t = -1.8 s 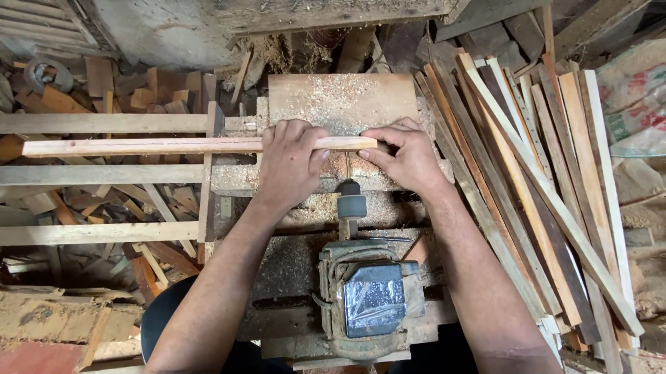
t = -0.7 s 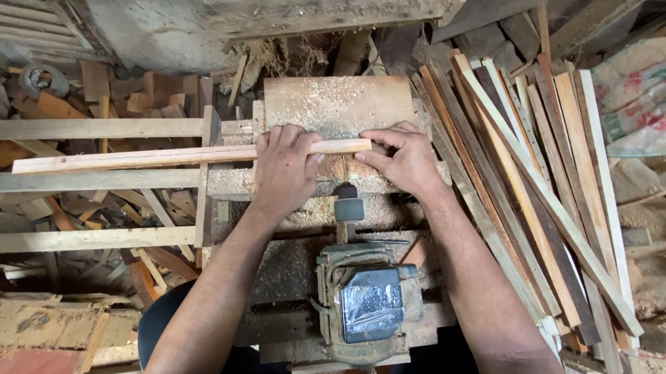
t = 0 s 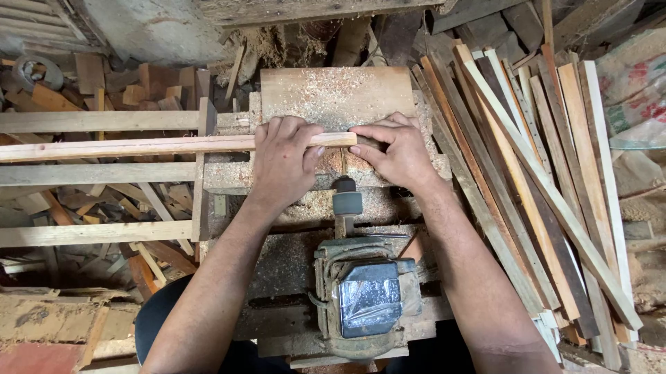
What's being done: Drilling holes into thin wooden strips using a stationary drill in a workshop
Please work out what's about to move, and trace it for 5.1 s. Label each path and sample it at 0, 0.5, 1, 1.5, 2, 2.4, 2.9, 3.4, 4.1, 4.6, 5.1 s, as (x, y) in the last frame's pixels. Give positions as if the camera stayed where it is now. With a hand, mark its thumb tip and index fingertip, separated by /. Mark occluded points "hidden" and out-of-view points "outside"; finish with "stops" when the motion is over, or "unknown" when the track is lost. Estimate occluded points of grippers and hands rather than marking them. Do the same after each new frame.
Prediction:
pinkish wooden strip: (175, 145) (175, 149) (174, 149) (230, 141) (154, 199) (87, 216) (76, 228) (169, 215) stops
weathered gray-brown wooden strip: hidden hidden hidden hidden hidden hidden hidden hidden (493, 212) (531, 207) (518, 215)
left hand: (320, 145)/(321, 134) (318, 148)/(320, 137) (321, 153)/(321, 143) (248, 152)/(243, 137) (187, 182)/(166, 168) (99, 262)/(83, 260) (102, 260)/(70, 250) (318, 194)/(311, 160) (481, 202)/(470, 192) (499, 203)/(474, 197) (514, 212)/(505, 198)
right hand: (353, 150)/(351, 133) (353, 150)/(353, 136) (353, 155)/(352, 140) (387, 109)/(399, 93) (187, 126)/(212, 132) (94, 165)/(119, 161) (86, 200)/(90, 195) (337, 172)/(335, 162) (480, 231)/(494, 222) (547, 230)/(519, 242) (516, 234)/(516, 227)

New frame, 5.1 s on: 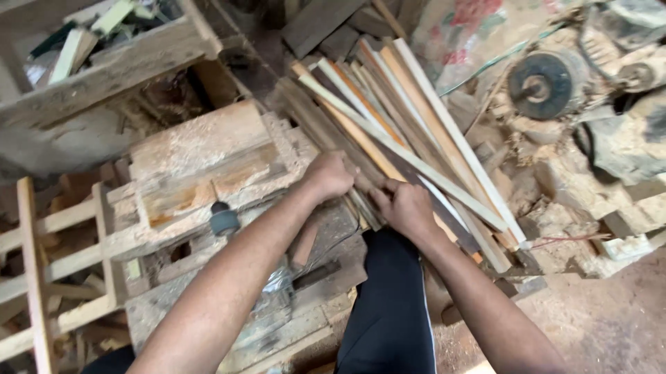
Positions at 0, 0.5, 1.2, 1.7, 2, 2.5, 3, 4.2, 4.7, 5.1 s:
long cream wooden strip: (401, 151) (389, 156) (384, 158) (373, 165) (365, 167) (368, 166) (372, 165) (380, 186) stops
tan wooden strip: hidden (438, 147) (426, 125) (399, 129) (383, 161) hidden hidden hidden hidden hidden
reddish-brown wooden strip: hidden hidden hidden hidden (435, 144) (426, 134) (384, 147) (394, 178) stops
flat whitish wooden strip: hidden hidden hidden hidden hidden hidden hidden (418, 145) (387, 140) (387, 152)
left hand: (352, 176)/(352, 168) (416, 176)/(410, 155) (413, 164)/(405, 145) (410, 129)/(395, 131) (377, 144)/(367, 145) (385, 156)/(352, 145) (397, 164)/(385, 161) (425, 140)/(402, 134) (381, 132)/(378, 135) (378, 134)/(375, 143)
right hand: (372, 192)/(375, 186) (441, 145)/(440, 150) (441, 125)/(429, 152) (415, 141)/(415, 157) (406, 145)/(406, 151) (437, 136)/(428, 146) (406, 158)/(402, 160) (426, 160)/(432, 150) (433, 142)/(433, 155) (450, 151)/(457, 153)

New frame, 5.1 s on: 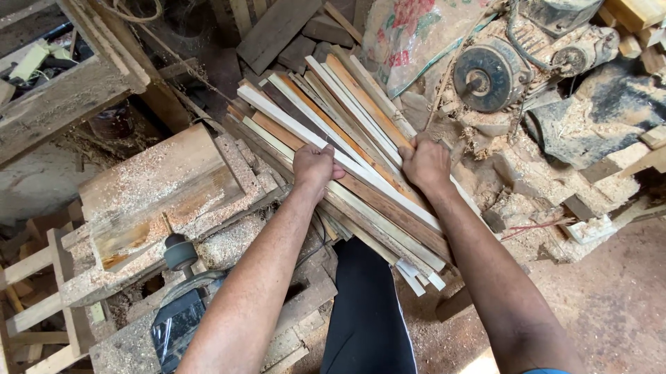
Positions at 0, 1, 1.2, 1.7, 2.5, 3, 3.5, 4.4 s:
thin white wooden strip: (381, 137) (376, 134) (331, 138) (222, 182) (183, 173) (184, 173) (173, 169) (140, 199)
flat whitish wooden strip: (341, 160) (349, 161) (356, 172) stops
left hand: (326, 144)/(327, 153) (345, 155)/(336, 158) (316, 132)/(312, 142) (63, 217)/(51, 206) (92, 236)/(87, 229) (103, 240)/(92, 230) (97, 239)/(95, 225) (90, 232)/(89, 228)
right hand: (403, 152)/(411, 153) (389, 141)/(388, 140) (362, 166)/(362, 157) (263, 184)/(252, 167) (225, 164)/(212, 157) (186, 187)/(175, 176) (189, 151)/(204, 166) (191, 192)/(173, 185)

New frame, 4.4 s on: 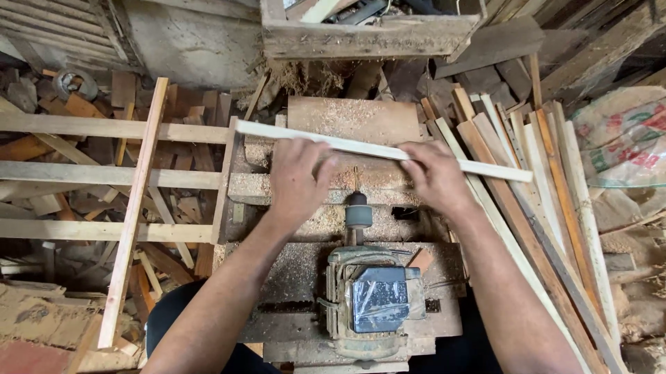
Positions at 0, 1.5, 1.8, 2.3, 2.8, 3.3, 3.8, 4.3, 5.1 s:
thin white wooden strip: (383, 152) (473, 166) (473, 166) (475, 169) (466, 163) (463, 166) (463, 168) (455, 167) (450, 166)
left hand: (334, 156)/(329, 151) (347, 165)/(348, 158) (347, 165)/(347, 159) (345, 167)/(347, 163) (339, 163)/(340, 158) (341, 164)/(342, 159) (341, 167)/(342, 163) (340, 166)/(335, 157) (337, 165)/(341, 157)
right hand: (406, 166)/(399, 152) (378, 168)/(386, 159) (379, 169)/(386, 160) (379, 169)/(386, 162) (381, 167)/(388, 158) (375, 167)/(384, 159) (375, 169)/(384, 162) (383, 170)/(392, 156) (381, 169)/(390, 163)

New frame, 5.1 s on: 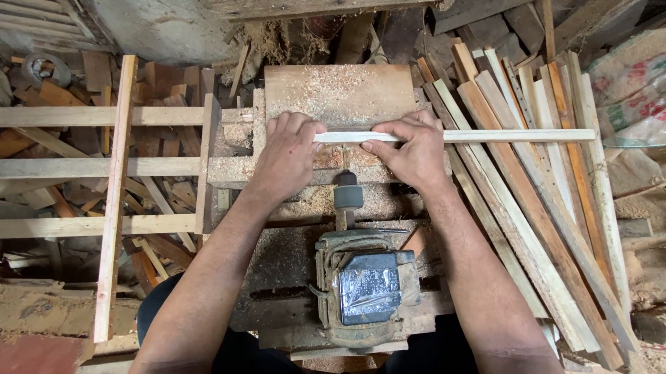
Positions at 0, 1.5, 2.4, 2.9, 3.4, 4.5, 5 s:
thin white wooden strip: (445, 136) (435, 137) (422, 136) (422, 138) (404, 132) (397, 130) (389, 135)

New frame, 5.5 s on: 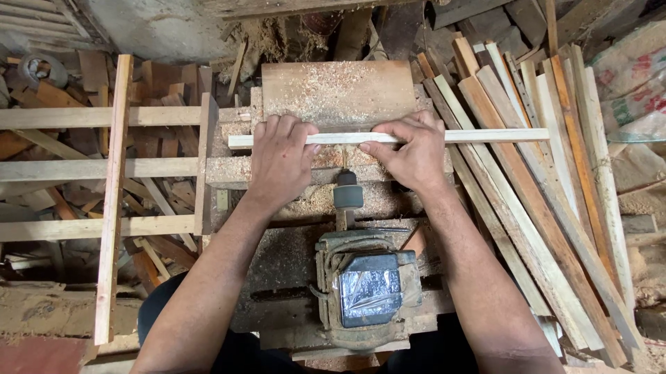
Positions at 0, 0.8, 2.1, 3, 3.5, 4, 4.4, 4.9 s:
thin white wooden strip: (388, 137) (373, 133) (357, 134) (350, 131) (339, 135) (339, 140) (325, 133) (322, 135)

